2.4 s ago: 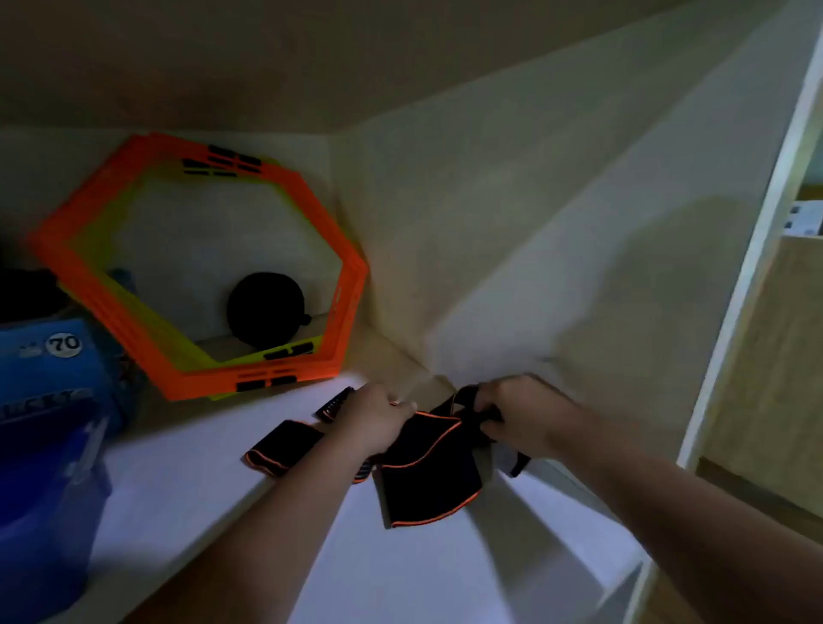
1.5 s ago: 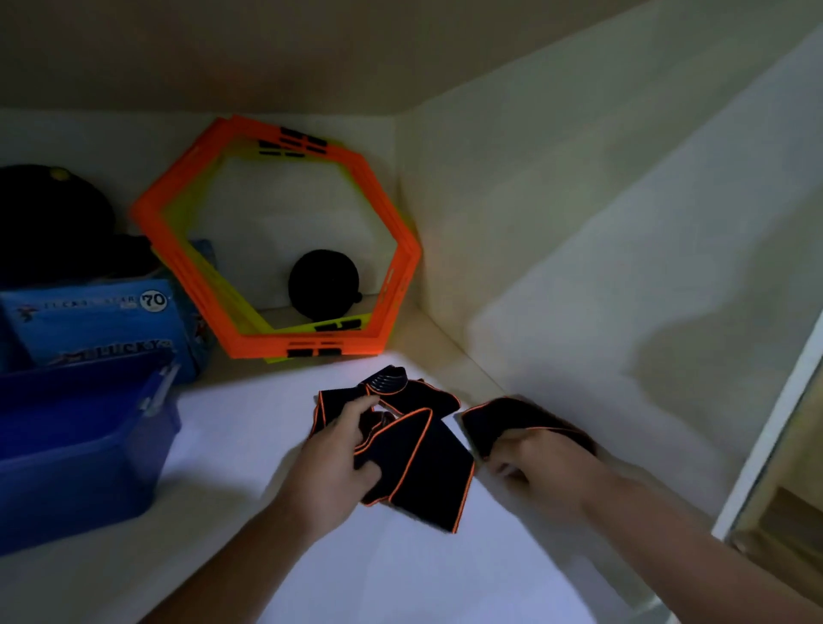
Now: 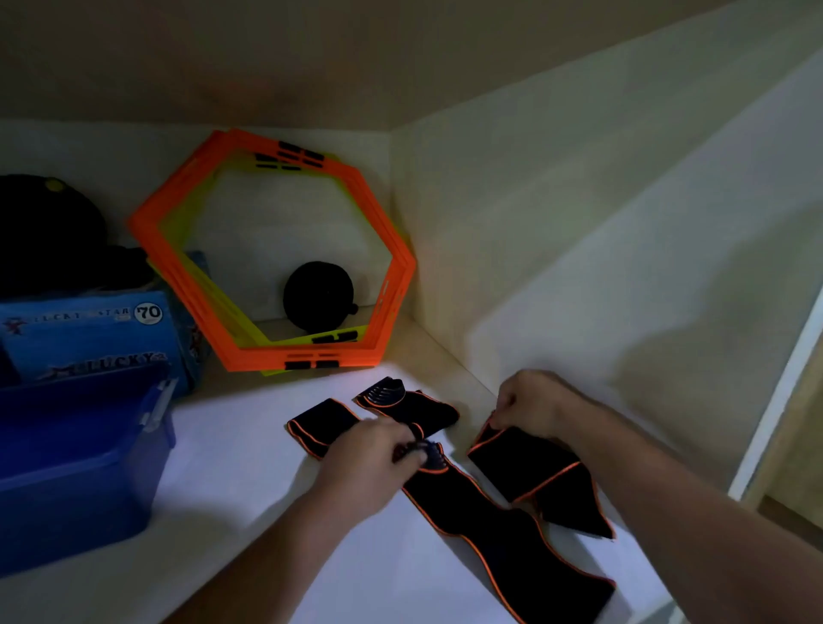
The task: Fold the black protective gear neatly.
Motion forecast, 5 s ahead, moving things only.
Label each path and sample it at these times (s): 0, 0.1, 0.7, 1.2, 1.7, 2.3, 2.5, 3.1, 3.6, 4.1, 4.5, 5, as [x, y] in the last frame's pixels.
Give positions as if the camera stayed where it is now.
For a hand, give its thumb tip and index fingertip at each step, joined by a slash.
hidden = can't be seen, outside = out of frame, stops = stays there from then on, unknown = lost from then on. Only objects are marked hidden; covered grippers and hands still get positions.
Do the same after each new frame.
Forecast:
pair of black wraps with orange trim: [502, 534] [483, 518] [477, 379] [495, 391] [452, 399] [469, 432] [463, 394] [480, 397] [477, 343] [461, 349] [464, 339] [485, 358]
left hand: [426, 452]/[411, 455] [417, 407]/[401, 420] [478, 249]/[486, 254] [459, 281]/[466, 277] [426, 258]/[442, 284] [464, 274]/[472, 270] [469, 281]/[479, 272] [483, 305]/[476, 260] [461, 189]/[478, 165] [474, 187]/[478, 167] [467, 216]/[482, 212] [503, 268]/[540, 257]
right hand: [488, 427]/[504, 423] [490, 395]/[507, 395] [487, 251]/[489, 260] [489, 271]/[496, 283] [542, 271]/[540, 258] [449, 336]/[446, 325] [485, 300]/[484, 280] [499, 280]/[512, 269] [492, 190]/[498, 195] [488, 181]/[496, 175] [477, 167]/[479, 167] [512, 168]/[516, 173]

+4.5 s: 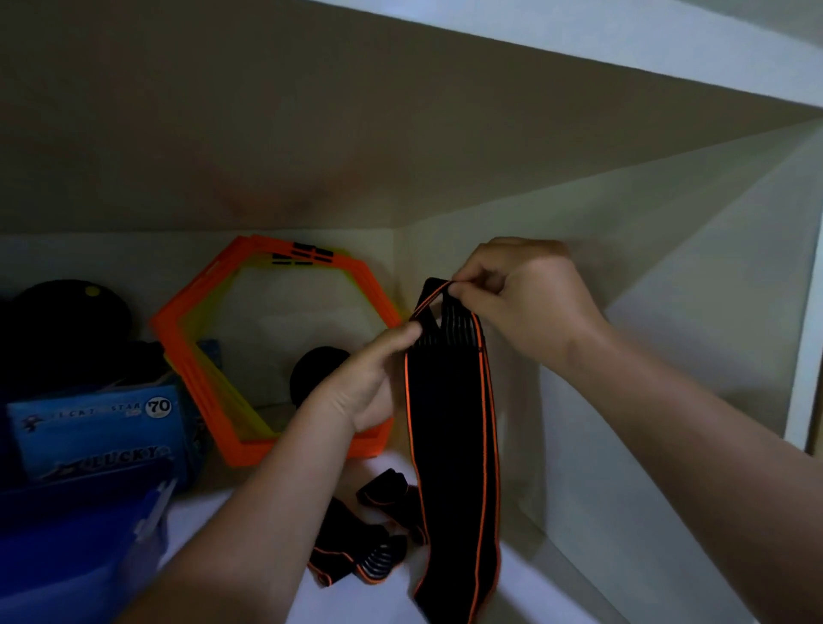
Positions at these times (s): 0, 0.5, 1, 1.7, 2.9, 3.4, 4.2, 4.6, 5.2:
pair of black wraps with orange trim: [453, 450] [476, 468] [468, 506] outside [482, 604] [485, 607] [491, 609] [486, 606] [494, 597]
left hand: [449, 336]/[467, 324] [485, 380]/[525, 362] [468, 529]/[513, 503] outside/[455, 599] outside outside outside outside outside
right hand: [458, 287]/[460, 287] [491, 286]/[495, 290] [486, 301]/[487, 306] [501, 472]/[496, 470] outside outside outside outside outside

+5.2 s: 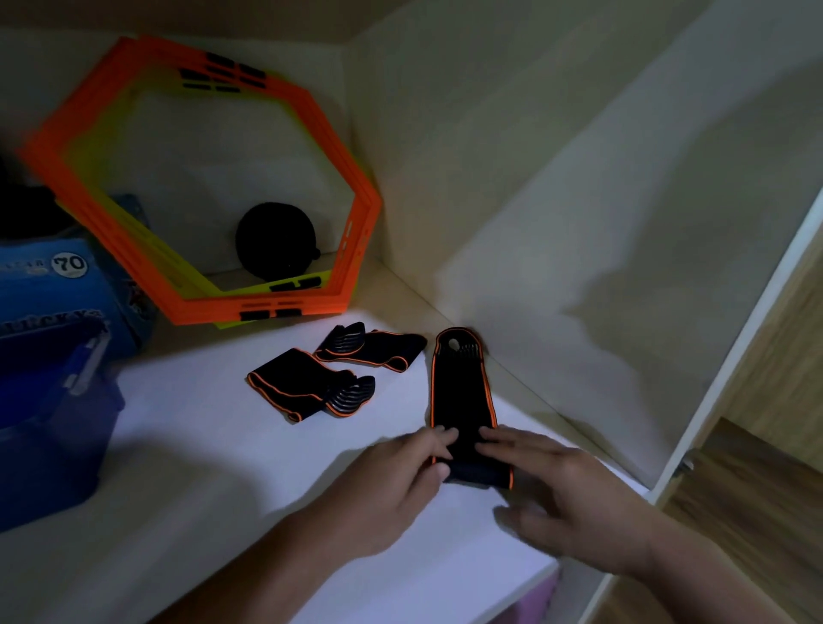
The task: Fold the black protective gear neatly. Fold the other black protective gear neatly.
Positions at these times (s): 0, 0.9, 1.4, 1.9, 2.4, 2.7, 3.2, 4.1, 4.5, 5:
pair of black wraps with orange trim: [463, 414] [485, 425] [487, 436] [504, 432] [490, 415] [480, 419] [490, 386] [484, 373] [473, 347] [475, 352]
left hand: [445, 461]/[449, 453] [464, 433]/[437, 468] [458, 457]/[478, 420] [480, 432]/[482, 415] [480, 385]/[472, 418] [471, 420]/[488, 378] [480, 368]/[454, 326] [473, 360]/[461, 347] [471, 362]/[470, 340] [461, 355]/[461, 332]
right hand: [502, 516]/[475, 444] [512, 432]/[532, 466] [507, 449]/[513, 434] [523, 460]/[525, 445] [507, 405]/[524, 431] [499, 431]/[512, 353] [495, 379]/[492, 367] [511, 424]/[501, 392] [488, 395]/[484, 359] [483, 385]/[488, 346]

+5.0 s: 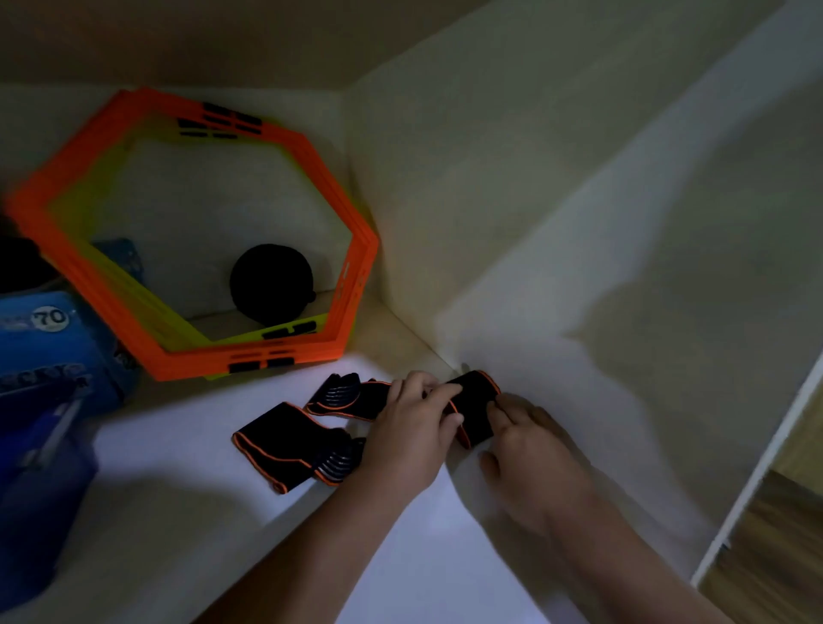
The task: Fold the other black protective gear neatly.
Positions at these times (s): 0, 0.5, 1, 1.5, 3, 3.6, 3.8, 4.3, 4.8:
pair of black wraps with orange trim: [312, 434] [307, 424] [295, 425] [271, 432] [354, 408] [390, 422] [338, 417] [289, 412] [304, 409]
left hand: [457, 414]/[457, 386] [342, 474]/[341, 431] [304, 454]/[311, 428] [246, 406]/[262, 391] [310, 244]/[312, 163] [306, 233]/[341, 169] [293, 208]/[321, 170] [239, 162]/[230, 111] [259, 219]/[366, 243]
right hand: [482, 447]/[486, 400] [357, 418]/[343, 390] [330, 425]/[333, 401] [336, 369]/[315, 360] [308, 189]/[340, 179] [338, 213]/[363, 191] [361, 228]/[357, 220] [287, 160]/[286, 170] [278, 124]/[300, 140]

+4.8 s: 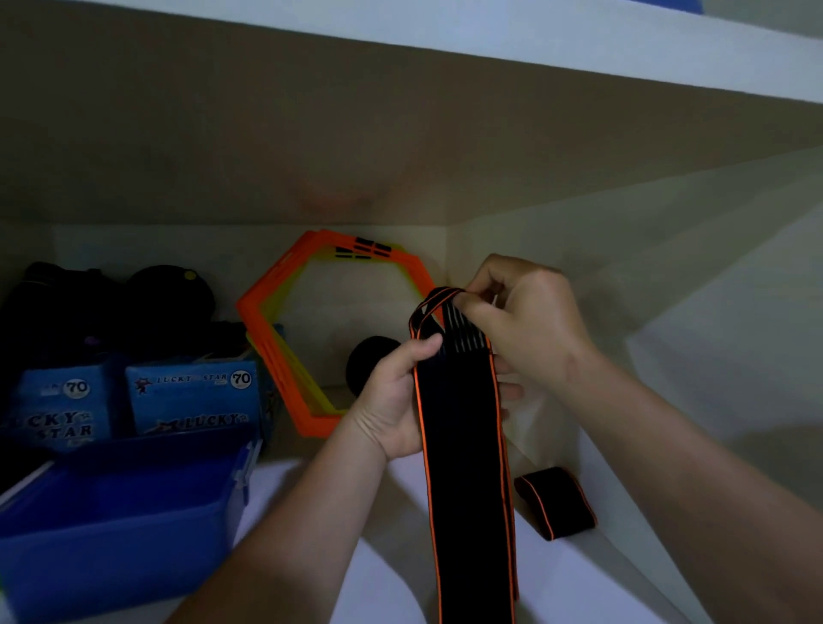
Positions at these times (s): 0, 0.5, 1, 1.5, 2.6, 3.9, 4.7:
pair of black wraps with orange trim: [464, 457] [474, 470] [438, 547] [431, 610] [428, 607] [432, 581] [432, 572]
left hand: [460, 346]/[505, 360] [491, 497]/[533, 467] [424, 622]/[441, 573] outside/[420, 583] outside outside outside
right hand: [461, 293]/[472, 301] [496, 274]/[507, 286] [446, 380]/[454, 383] [438, 461]/[444, 464] outside outside [462, 589]/[455, 590]

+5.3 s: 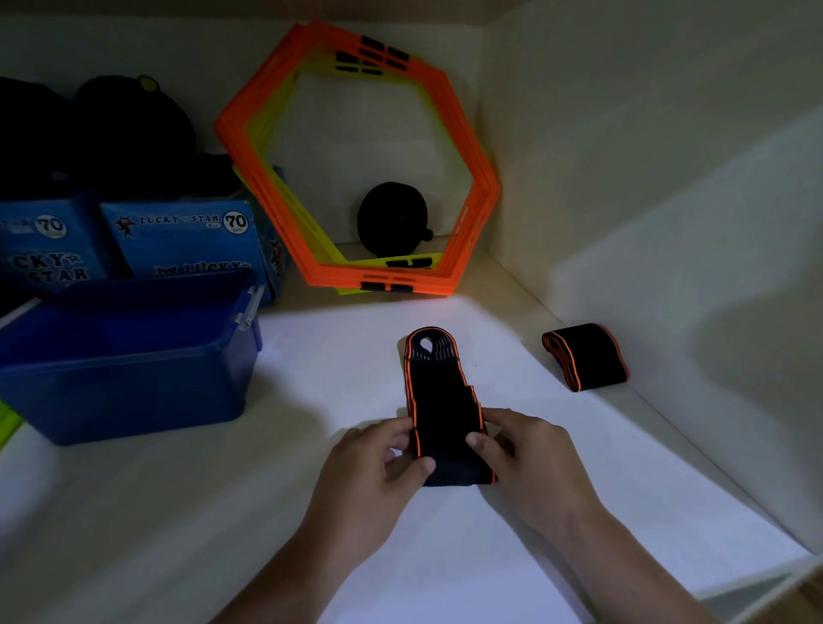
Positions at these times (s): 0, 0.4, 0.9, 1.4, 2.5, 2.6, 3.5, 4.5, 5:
pair of black wraps with orange trim: [445, 414] [445, 416] [447, 418] [465, 451] [462, 410] [468, 408] [496, 399] [604, 426] [658, 414]
left hand: [428, 460]/[423, 418] [427, 463]/[424, 427] [423, 489]/[431, 464] [440, 461]/[446, 464] [436, 405]/[422, 425] [448, 403]/[442, 413] [484, 379]/[491, 335] [594, 398]/[615, 355] [615, 413]/[605, 396]
right hand: [473, 433]/[465, 421] [482, 437]/[483, 449] [499, 472]/[472, 461] [490, 486]/[468, 451] [483, 403]/[497, 426] [487, 405]/[500, 426] [497, 404]/[488, 379] [624, 435]/[604, 362] [668, 437]/[692, 390]

